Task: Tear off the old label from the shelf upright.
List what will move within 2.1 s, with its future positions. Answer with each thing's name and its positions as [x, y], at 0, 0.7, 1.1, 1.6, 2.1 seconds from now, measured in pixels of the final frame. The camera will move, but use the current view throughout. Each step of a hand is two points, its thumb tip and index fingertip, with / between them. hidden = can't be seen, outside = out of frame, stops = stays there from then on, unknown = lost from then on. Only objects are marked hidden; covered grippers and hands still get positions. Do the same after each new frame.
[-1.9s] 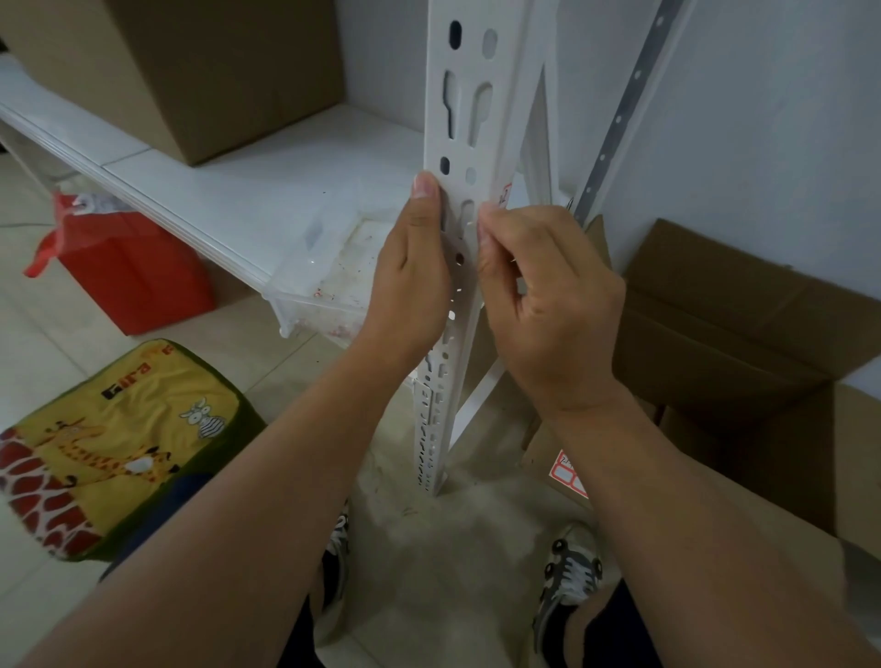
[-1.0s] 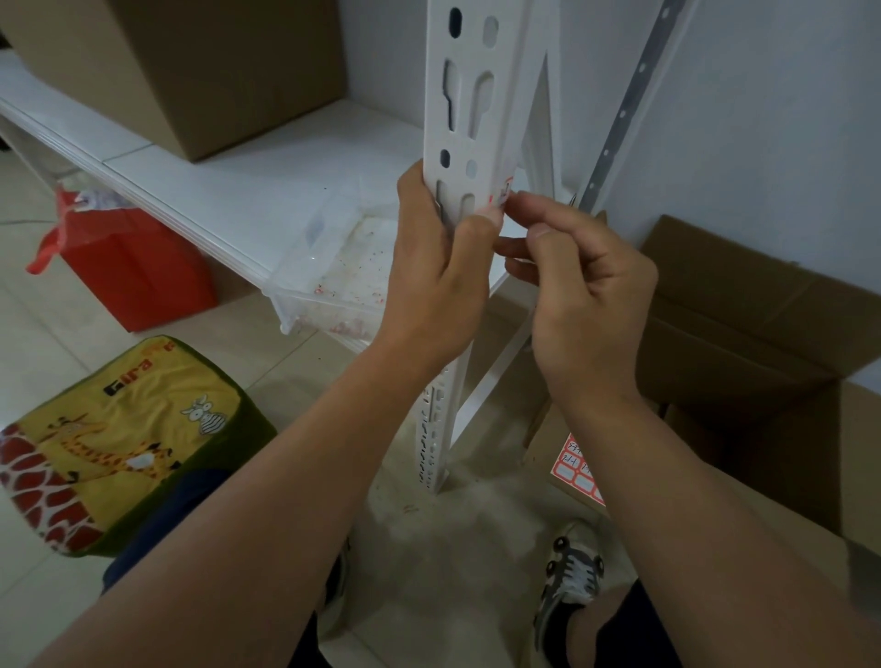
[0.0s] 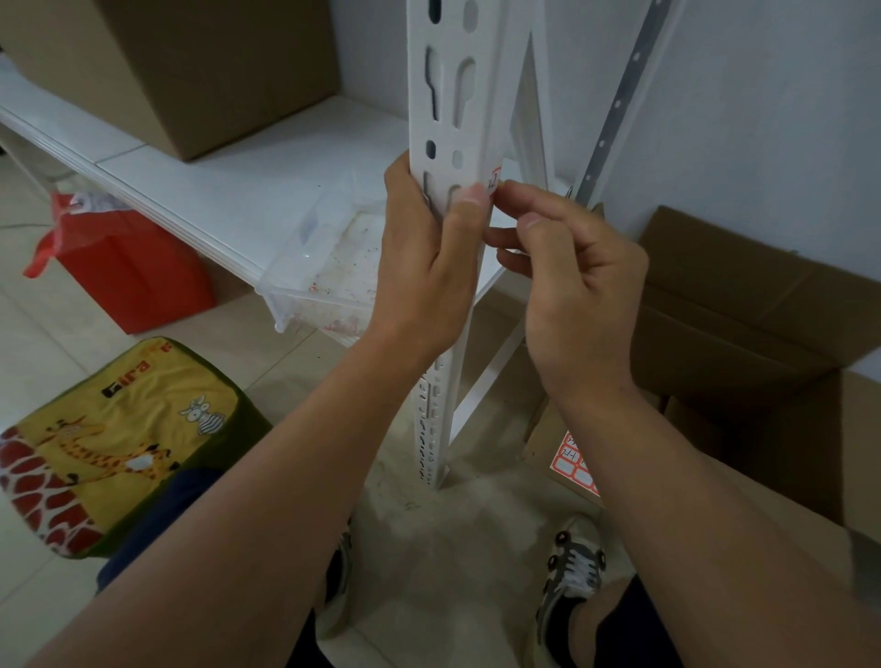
left hand: [468, 183]/[452, 162] [478, 180]/[451, 161] [469, 186]/[447, 162] [475, 187]/[450, 159] [413, 194]/[400, 147]

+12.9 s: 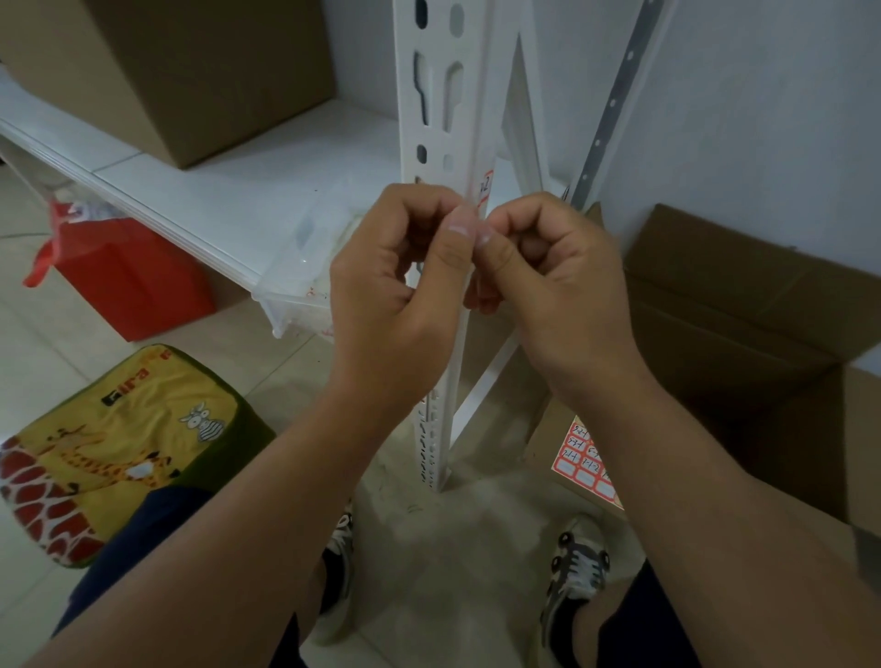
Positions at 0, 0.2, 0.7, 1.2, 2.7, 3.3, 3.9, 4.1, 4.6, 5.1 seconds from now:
left hand: [465, 202]/[512, 233] [454, 207]/[456, 231] [437, 200]/[438, 242] [346, 181]/[376, 234] [393, 159]/[466, 179] stops
right hand: [468, 227]/[472, 243] [465, 231]/[472, 243] [472, 236]/[469, 264] [492, 232]/[476, 235] [480, 212]/[478, 220] [483, 212]/[474, 228] [494, 211]/[479, 231] [487, 213]/[478, 230] [483, 209]/[479, 221] [485, 204]/[480, 217]

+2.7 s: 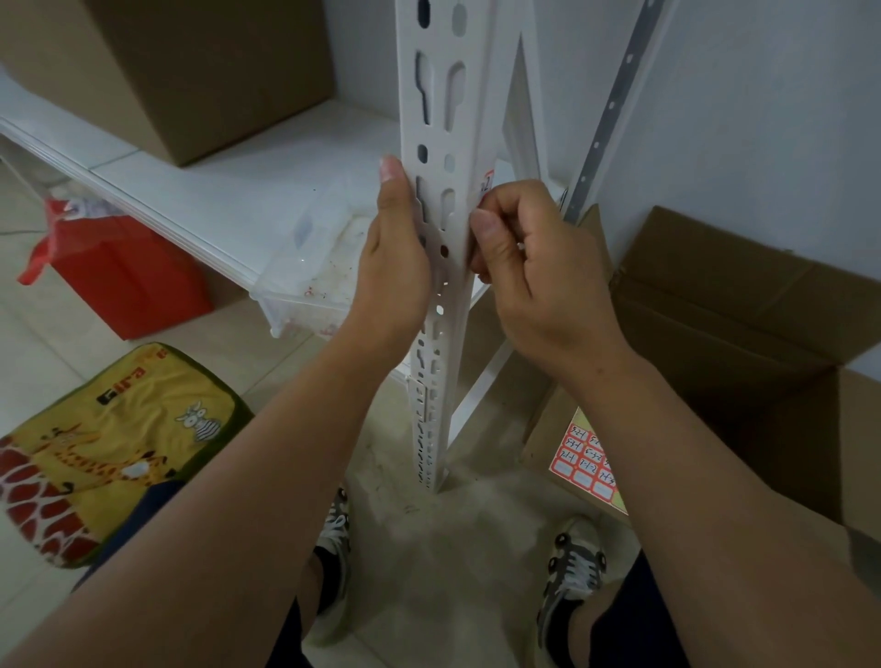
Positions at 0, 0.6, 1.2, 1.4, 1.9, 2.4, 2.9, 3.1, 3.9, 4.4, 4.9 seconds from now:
left hand: [393, 159]/[466, 179] [391, 160]/[465, 178] [389, 158]/[468, 181] [385, 160]/[462, 180] [392, 161]/[460, 173] [392, 160]/[464, 178] [390, 161]/[468, 188] [387, 163]/[467, 189] [390, 168]/[464, 183] [387, 166]/[456, 181] [406, 185]/[454, 199]
right hand: [480, 212]/[478, 220] [483, 212]/[474, 228] [494, 212]/[479, 231] [487, 214]/[478, 230] [483, 209]/[479, 221] [485, 204]/[480, 217] [491, 203]/[482, 220] [484, 210]/[478, 223] [488, 210]/[472, 231] [475, 241]/[478, 256] [491, 213]/[483, 219]

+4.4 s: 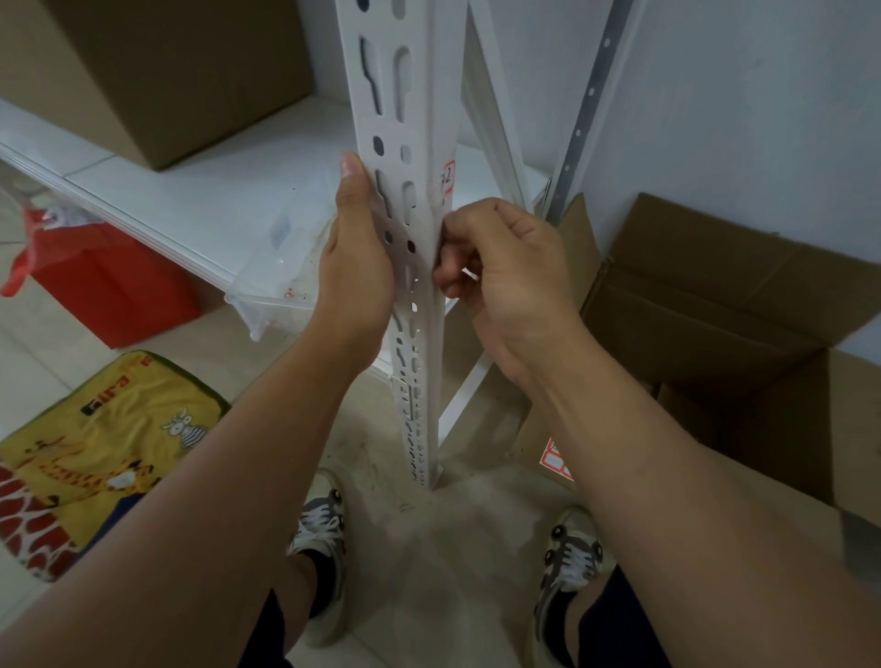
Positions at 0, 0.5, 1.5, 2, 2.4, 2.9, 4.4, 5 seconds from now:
left hand: [346, 160]/[422, 173] [366, 179]/[419, 192] [362, 175]/[423, 178] [367, 185]/[413, 198] [369, 178]/[417, 203] [373, 174]/[420, 200] [421, 200]/[435, 199] [442, 224]/[439, 215]
right hand: [443, 234]/[445, 249] [455, 205]/[448, 212] [449, 208]/[441, 220] [451, 213]/[442, 212] [452, 196]/[448, 198] [453, 190]/[454, 212] [457, 213]/[445, 236] [449, 217]/[458, 235]

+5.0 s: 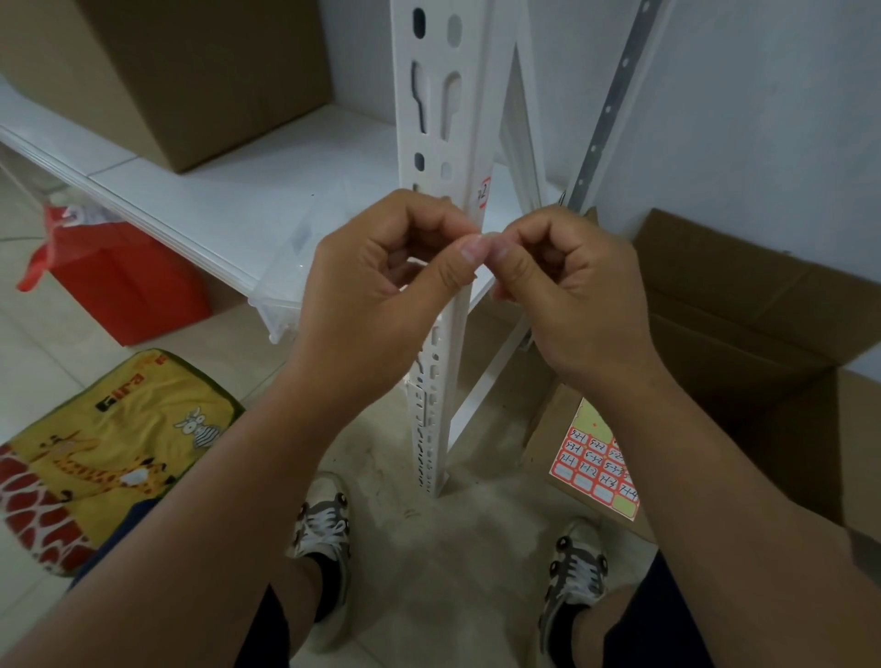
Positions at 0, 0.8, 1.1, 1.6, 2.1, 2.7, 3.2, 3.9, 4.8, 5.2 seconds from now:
left hand: [481, 238]/[480, 230] [474, 244]/[478, 273] [438, 225]/[447, 263] [330, 211]/[346, 250] [357, 277]/[359, 262] [377, 155]/[449, 179] [393, 145]/[467, 158] [387, 151]/[471, 161] [384, 150]/[475, 176] [388, 152]/[473, 175]
right hand: [485, 232]/[490, 248] [474, 253]/[473, 269] [490, 229]/[482, 268] [525, 225]/[494, 239] [496, 222]/[492, 259] [497, 216]/[494, 191] [502, 204]/[496, 186] [484, 203]/[488, 191] [452, 203]/[485, 173] [455, 209]/[481, 187]

